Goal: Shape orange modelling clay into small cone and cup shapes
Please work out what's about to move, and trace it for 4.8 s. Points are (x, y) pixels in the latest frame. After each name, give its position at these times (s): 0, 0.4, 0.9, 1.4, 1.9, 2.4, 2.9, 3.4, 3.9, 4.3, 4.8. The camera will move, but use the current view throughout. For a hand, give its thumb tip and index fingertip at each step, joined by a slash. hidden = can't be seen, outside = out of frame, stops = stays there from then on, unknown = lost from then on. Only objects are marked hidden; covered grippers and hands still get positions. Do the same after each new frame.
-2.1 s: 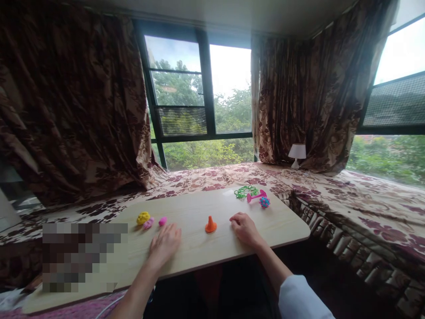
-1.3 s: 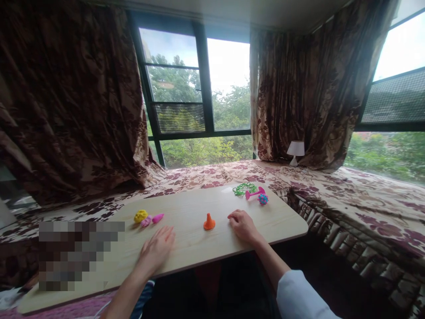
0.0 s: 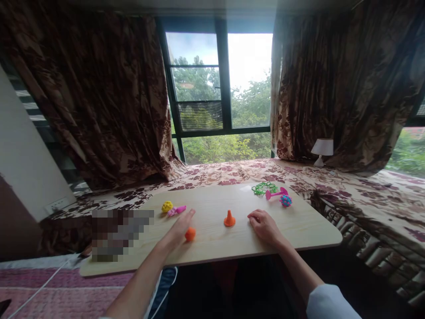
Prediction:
orange clay ball: (191, 234) (196, 218) (198, 216) stops
left hand: (190, 212)/(194, 210) (199, 219)/(206, 211) (209, 213)/(214, 207) (223, 221)/(226, 217) (226, 222)/(227, 222) (226, 222)/(228, 226) (220, 222)/(224, 217) (230, 222)/(229, 224) (232, 219)/(230, 218) (228, 219)/(228, 211) (230, 221)/(227, 210)
right hand: (253, 217)/(247, 218) (249, 216)/(243, 211) (228, 215)/(224, 211) (228, 221)/(225, 221) (229, 221)/(227, 222) (230, 221)/(228, 223) (232, 217)/(226, 216) (241, 218)/(234, 217) (240, 218)/(234, 218) (234, 213)/(230, 219) (235, 214)/(230, 220)

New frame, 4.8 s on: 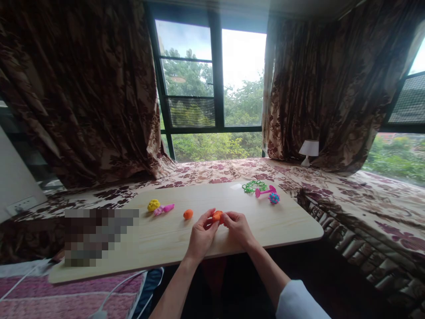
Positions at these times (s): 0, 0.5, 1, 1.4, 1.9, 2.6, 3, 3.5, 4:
left hand: (219, 221)/(217, 210) (221, 222)/(218, 210) (223, 224)/(221, 214) (223, 225)/(220, 214) (221, 226)/(221, 215) (221, 226)/(223, 217) (220, 226)/(221, 217) (216, 222)/(220, 214) (219, 224)/(223, 219)

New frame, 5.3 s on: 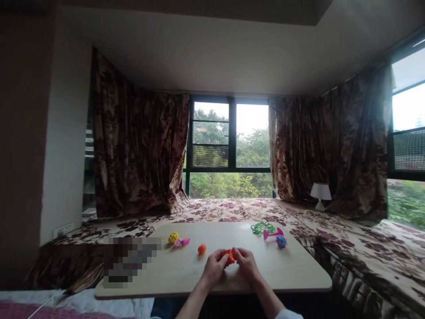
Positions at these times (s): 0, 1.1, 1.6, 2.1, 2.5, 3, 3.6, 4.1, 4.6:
orange clay cone: (230, 257) (232, 258) (229, 256) (230, 248) stops
left hand: (229, 251)/(232, 252) (231, 253)/(233, 252) (229, 247)/(231, 250) (230, 248)/(233, 244) (229, 247)/(233, 244) (229, 248)/(232, 242) (230, 249)/(233, 245) stops

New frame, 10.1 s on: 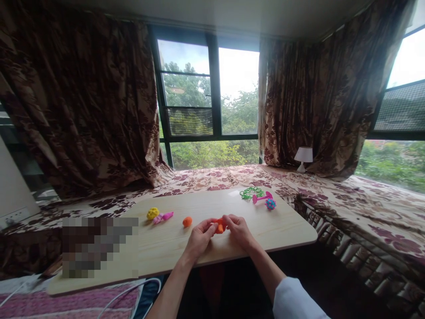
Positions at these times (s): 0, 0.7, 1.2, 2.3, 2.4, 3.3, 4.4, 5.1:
right hand: (225, 217)/(220, 224) (223, 221)/(219, 223) (224, 219)/(221, 220) (223, 221)/(219, 223) (224, 220)/(219, 221) (227, 215)/(217, 217) (227, 215)/(217, 217) (225, 221)/(219, 214)

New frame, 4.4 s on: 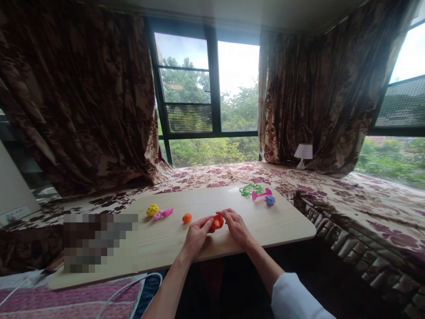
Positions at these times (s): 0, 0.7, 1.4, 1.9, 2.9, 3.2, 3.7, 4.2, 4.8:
right hand: (226, 211)/(216, 213) (224, 217)/(218, 210) (227, 218)/(218, 209) (222, 218)/(215, 210) (224, 217)/(218, 212) (224, 220)/(216, 215) (227, 218)/(218, 210) (227, 220)/(215, 212) (228, 222)/(215, 213)

